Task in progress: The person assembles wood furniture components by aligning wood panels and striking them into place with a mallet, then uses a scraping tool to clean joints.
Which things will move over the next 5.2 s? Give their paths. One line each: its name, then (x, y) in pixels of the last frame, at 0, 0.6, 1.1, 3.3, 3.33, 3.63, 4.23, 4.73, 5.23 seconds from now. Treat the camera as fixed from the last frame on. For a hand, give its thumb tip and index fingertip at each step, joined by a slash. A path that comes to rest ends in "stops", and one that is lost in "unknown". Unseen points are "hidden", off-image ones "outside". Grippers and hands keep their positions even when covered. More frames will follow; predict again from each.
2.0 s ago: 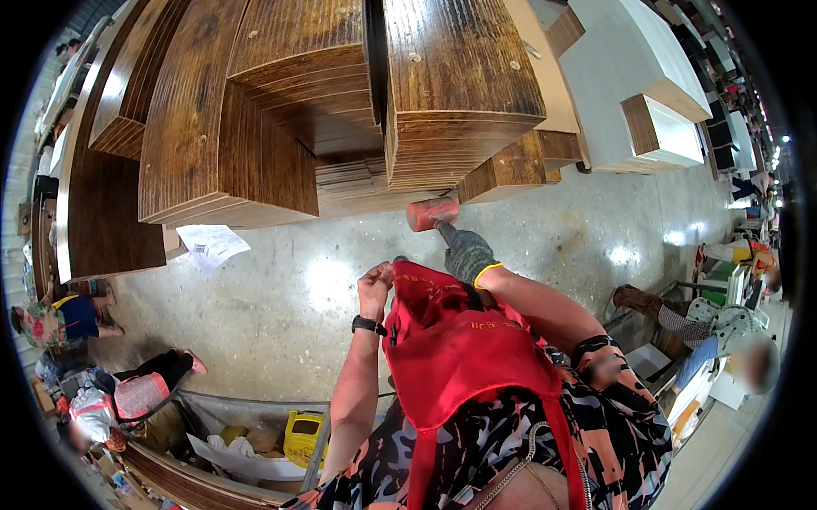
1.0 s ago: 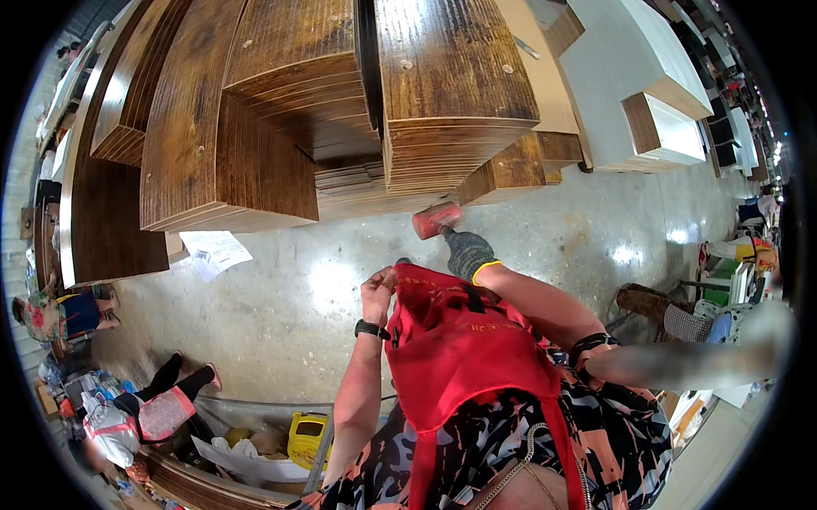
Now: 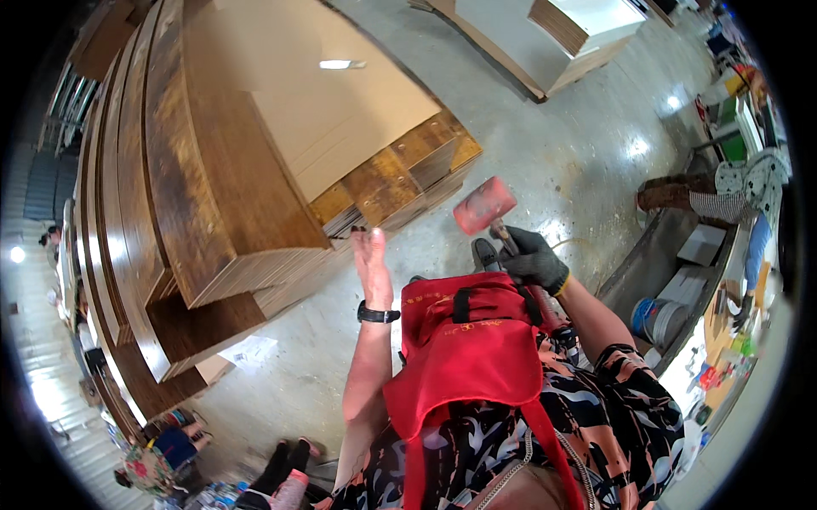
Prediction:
red rubber mallet: (488, 212) (469, 174) (464, 183) (462, 189) (464, 189) (456, 197) (454, 201) (495, 184) (417, 60)
left hand: (373, 235)/(358, 229) (377, 206)/(362, 219) (372, 209)/(359, 224) (363, 215)/(347, 229) (363, 215)/(347, 230) (364, 214)/(349, 231) (365, 214)/(348, 229) (372, 216)/(357, 228) (388, 206)/(384, 207)
right hand: (506, 262)/(495, 242) (467, 229)/(462, 202) (460, 228)/(458, 210) (459, 229)/(457, 220) (460, 228)/(459, 219) (453, 233)/(452, 225) (449, 232)/(450, 226) (494, 218)/(490, 216) (439, 129)/(428, 95)

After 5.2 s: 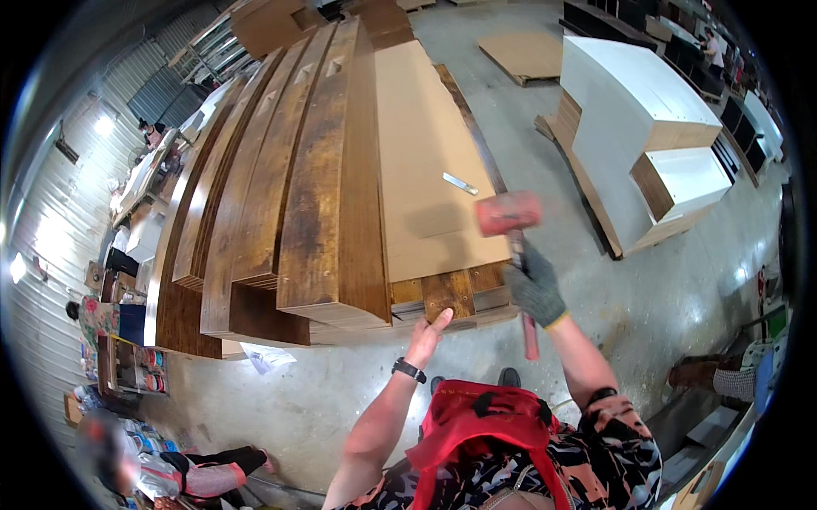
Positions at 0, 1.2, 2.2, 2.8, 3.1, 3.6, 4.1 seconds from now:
red rubber mallet: (511, 221) (405, 179) stops
flat metal scraper blade: (461, 184) (461, 184) (461, 184) (463, 181) (449, 191) (531, 225) (561, 423)
right hand: (510, 271)/(513, 241) (405, 217)/(414, 210) (410, 221)/(414, 214) (463, 192)/(467, 188) (453, 200)/(456, 198) (533, 241)/(537, 238) (537, 421)/(538, 424)

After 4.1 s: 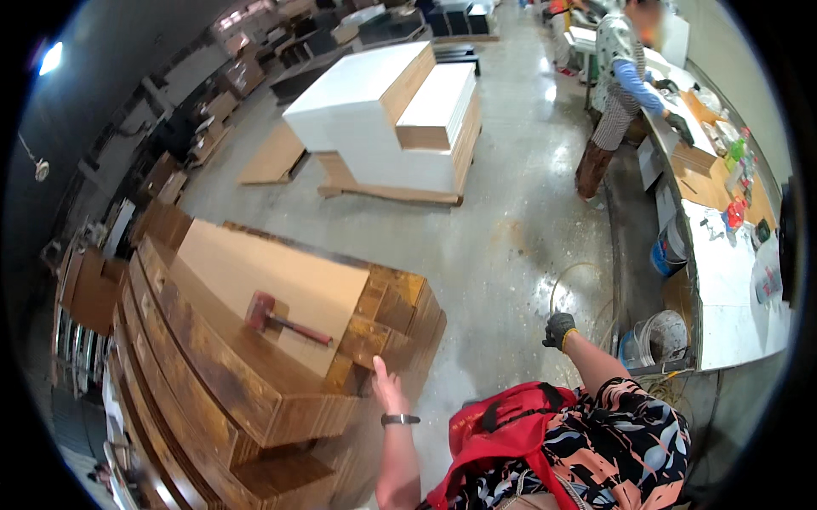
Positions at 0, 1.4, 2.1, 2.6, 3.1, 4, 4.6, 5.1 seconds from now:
flat metal scraper blade: (555, 310) (596, 274) (552, 322) (442, 346) (426, 336) (428, 335) (356, 330) (416, 322)
left hand: (378, 360)/(382, 363) (578, 335)/(575, 329) (380, 295)/(368, 278) (378, 305)/(364, 285) (369, 295)/(361, 278) stops
right hand: (541, 331)/(546, 331) (602, 281)/(600, 281) (554, 331)/(554, 327) (437, 363)/(436, 348) (417, 351)/(419, 338) (416, 349)/(421, 339) (367, 355)/(366, 349) (370, 353)/(374, 344)

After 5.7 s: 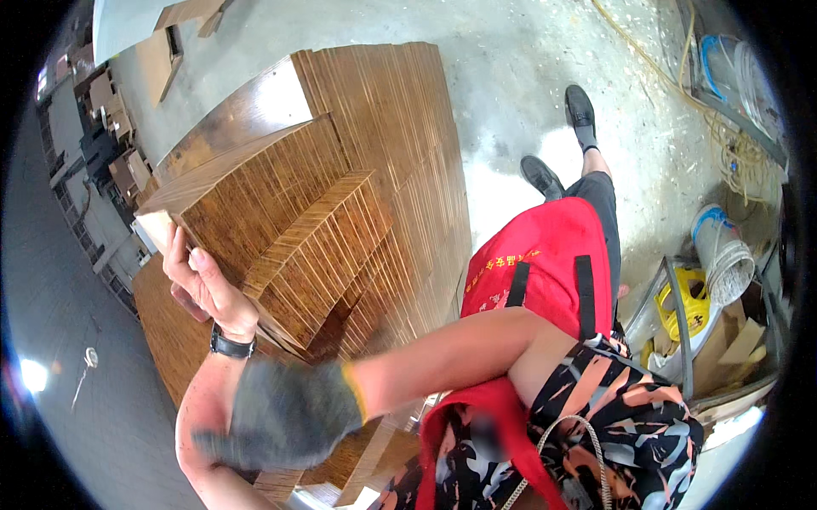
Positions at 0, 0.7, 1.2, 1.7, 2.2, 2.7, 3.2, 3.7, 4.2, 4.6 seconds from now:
flat metal scraper blade: (194, 440) (372, 156) (370, 156) (221, 364) (252, 279) (238, 345) (385, 157) (379, 172) (377, 173) (358, 201)
right hand: (276, 336)/(255, 317) (389, 184)/(378, 150) (381, 194)/(366, 165) (308, 291)/(306, 277) (266, 322)/(272, 303) (278, 367)/(265, 355) (407, 177)/(386, 152) (400, 187)/(383, 173) (399, 191)/(387, 180) (364, 283)/(360, 253)

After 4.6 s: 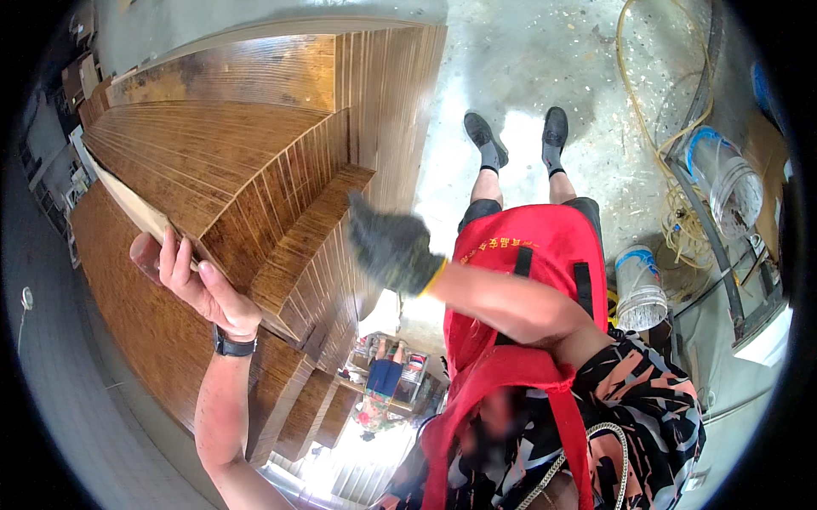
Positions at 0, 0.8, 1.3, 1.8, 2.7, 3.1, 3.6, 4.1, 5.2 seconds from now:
flat metal scraper blade: (350, 194) (288, 391) (274, 409) (403, 146) (343, 210) (432, 150) (379, 162) (370, 158) (358, 177)
left hand: (206, 271)/(187, 238) (209, 279)/(188, 251) (203, 262)/(188, 231) (202, 273)/(186, 244) (201, 275)/(179, 244) (204, 278)/(180, 247) (199, 274)/(177, 242) (186, 265)/(163, 232) (190, 257)/(171, 227)
right hand: (347, 277)/(344, 246) (338, 399)/(319, 361) (332, 405)/(295, 391) (404, 178)/(391, 161) (375, 217)/(358, 195) (421, 172)/(415, 156) (387, 184)/(383, 159) (379, 179)/(383, 163) (293, 290)/(282, 263)

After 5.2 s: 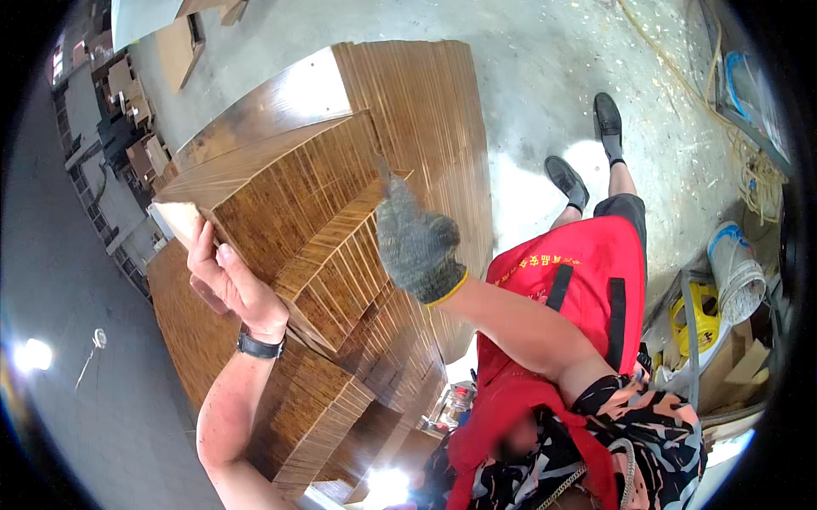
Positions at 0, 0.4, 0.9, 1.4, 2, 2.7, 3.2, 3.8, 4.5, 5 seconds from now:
flat metal scraper blade: (382, 166) (353, 213) (359, 206) (294, 384) (305, 323) (458, 149) (393, 213) (407, 164) (402, 158) (386, 185)
left hand: (221, 250)/(207, 223) (222, 249)/(208, 222) (229, 250)/(212, 223) (228, 255)/(215, 229) (229, 260)/(214, 230) (225, 263)/(208, 236) (223, 265)/(208, 236) (214, 258)/(198, 230) stops
right hand: (324, 288)/(313, 260) (319, 318)/(315, 302) (377, 246)/(363, 219) (354, 401)/(344, 386) (348, 355)/(321, 327) (456, 182)/(446, 167) (419, 223)/(402, 210) (422, 180)/(421, 168) (406, 193)/(401, 161) (355, 256)/(358, 239)

